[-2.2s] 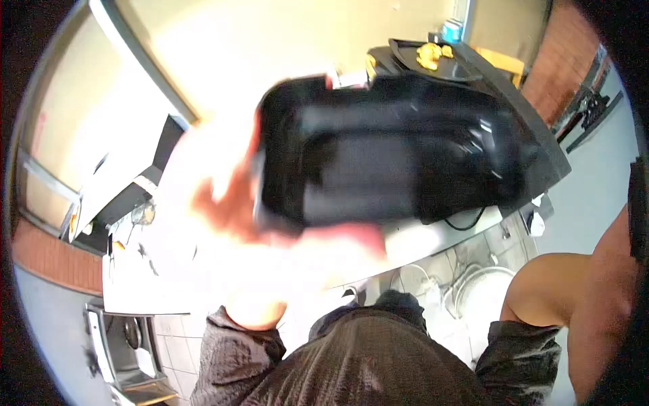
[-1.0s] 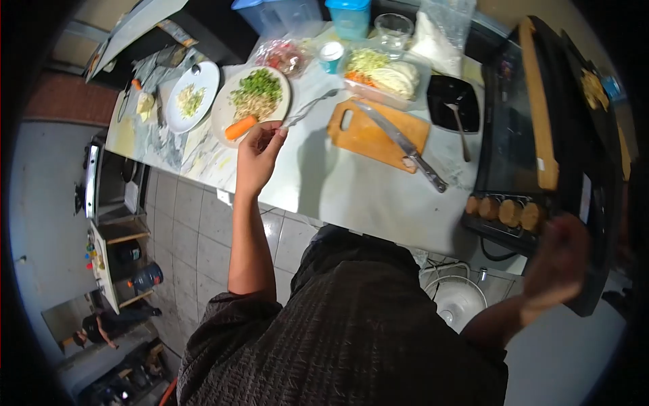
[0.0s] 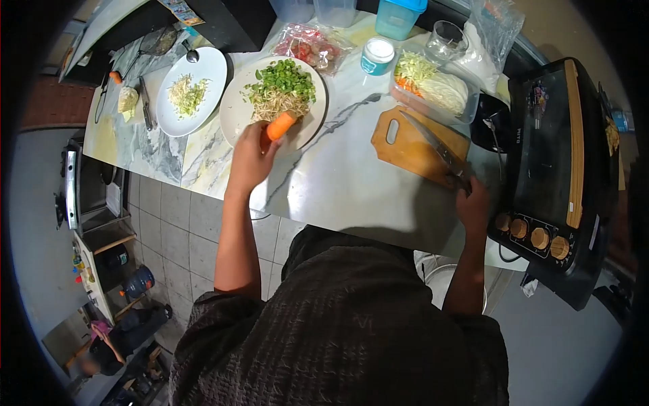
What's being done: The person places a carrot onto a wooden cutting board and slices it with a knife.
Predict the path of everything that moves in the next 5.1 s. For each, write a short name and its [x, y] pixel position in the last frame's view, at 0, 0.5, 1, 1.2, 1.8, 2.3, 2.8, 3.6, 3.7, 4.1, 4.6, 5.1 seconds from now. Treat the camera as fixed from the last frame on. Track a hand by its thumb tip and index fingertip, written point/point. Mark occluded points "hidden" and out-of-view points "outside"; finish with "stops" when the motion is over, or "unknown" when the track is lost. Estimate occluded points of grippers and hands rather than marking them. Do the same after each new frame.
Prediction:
orange carrot piece: [281, 125] [400, 159] [374, 191] [363, 183] [385, 176] [392, 175] [393, 175] [395, 177] [397, 176] stops
long kitchen knife: [442, 153] [445, 154] [424, 178] [419, 180] [417, 182] [421, 180] [422, 178] [433, 175] [427, 176] [412, 177] stops
wooden cutting board: [421, 147] [421, 147] [398, 172] stops
left hand: [283, 140]/[271, 125] [390, 170]/[392, 150] [369, 202]/[366, 187] [360, 196]/[350, 180] [381, 186]/[374, 168] [388, 183]/[386, 164] [389, 186]/[386, 165] [392, 185]/[388, 166] [394, 183]/[390, 167] [396, 178]/[391, 165] stops
right hand: [463, 191]/[468, 180] [465, 192]/[464, 176] [448, 211]/[448, 205] [440, 214]/[441, 218] [429, 219]/[429, 225] [427, 217]/[428, 224] [429, 214]/[428, 221] [438, 213]/[438, 216] [433, 213]/[432, 217] [423, 211]/[424, 219] stops

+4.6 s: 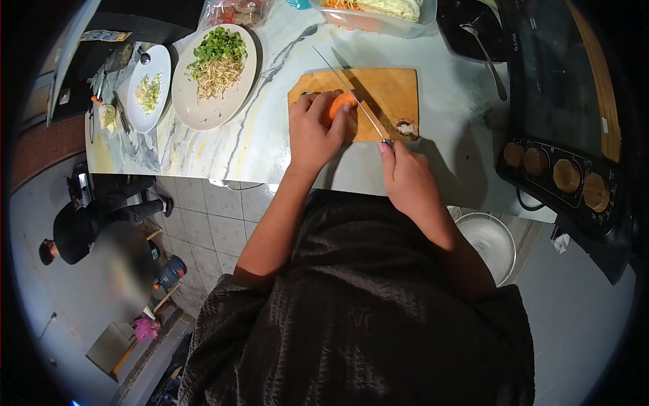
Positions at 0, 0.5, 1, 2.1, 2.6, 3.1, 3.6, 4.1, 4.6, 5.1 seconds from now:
right hand: [382, 146]/[392, 158] [381, 146]/[391, 159] [382, 148]/[392, 163] [376, 141]/[389, 158] [373, 137]/[388, 152] [370, 133]/[383, 143] [369, 131]/[383, 142] [384, 151]/[396, 157] [383, 140]/[391, 149] [374, 138]/[385, 150]

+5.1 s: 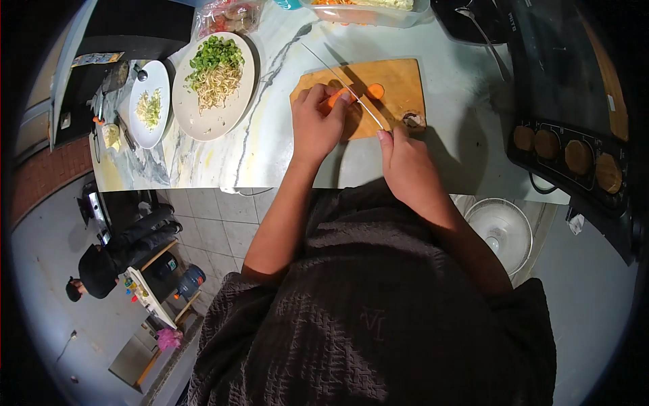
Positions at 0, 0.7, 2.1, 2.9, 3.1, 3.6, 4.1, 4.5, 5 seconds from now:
long kitchen knife: [354, 96] [359, 101] [356, 95] [366, 96] [366, 90] [354, 92] stops
right hand: [381, 133]/[394, 144] [388, 139]/[402, 152] [373, 129]/[389, 136] [391, 133]/[406, 139] [389, 131]/[402, 138] [378, 131]/[393, 141] stops

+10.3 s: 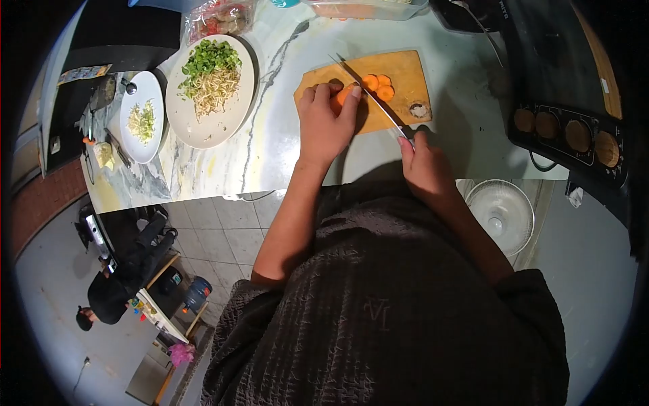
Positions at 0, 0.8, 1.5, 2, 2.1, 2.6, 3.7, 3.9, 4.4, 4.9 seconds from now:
long kitchen knife: [375, 99] [360, 87] [354, 89] [357, 91] [356, 90] [361, 93] [359, 92] [352, 84] [368, 99] [362, 86]
right hand: [400, 140]/[414, 146] [386, 127]/[398, 137] [383, 126]/[396, 135] [384, 130]/[401, 140] [384, 130]/[401, 139] [389, 132]/[407, 144] [380, 123]/[397, 137] [373, 118]/[392, 123] [394, 134]/[413, 134] [394, 124]/[401, 133]

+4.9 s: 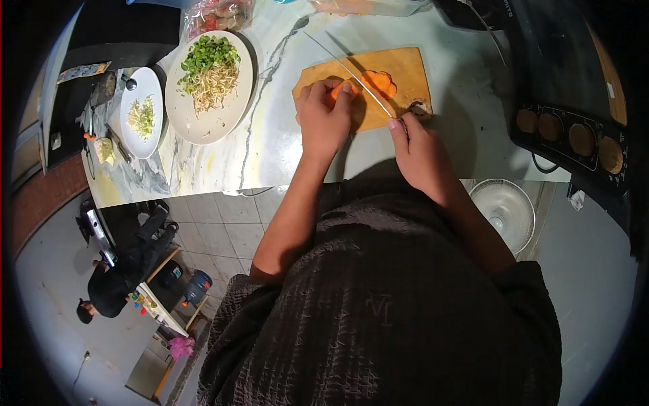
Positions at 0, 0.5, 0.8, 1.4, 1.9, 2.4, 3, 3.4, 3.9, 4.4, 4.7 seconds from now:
long kitchen knife: [361, 83] [351, 85] [350, 85] [352, 86] [350, 82] [348, 81] [369, 98] [372, 86] [352, 89] [352, 89] [358, 95]
right hand: [393, 122]/[401, 131] [383, 122]/[392, 134] [380, 124]/[392, 135] [381, 123]/[396, 134] [377, 118]/[392, 129] [371, 114]/[388, 126] [396, 137]/[411, 145] [399, 130]/[409, 143] [383, 127]/[393, 140] [381, 128]/[393, 140] [388, 137]/[401, 149]

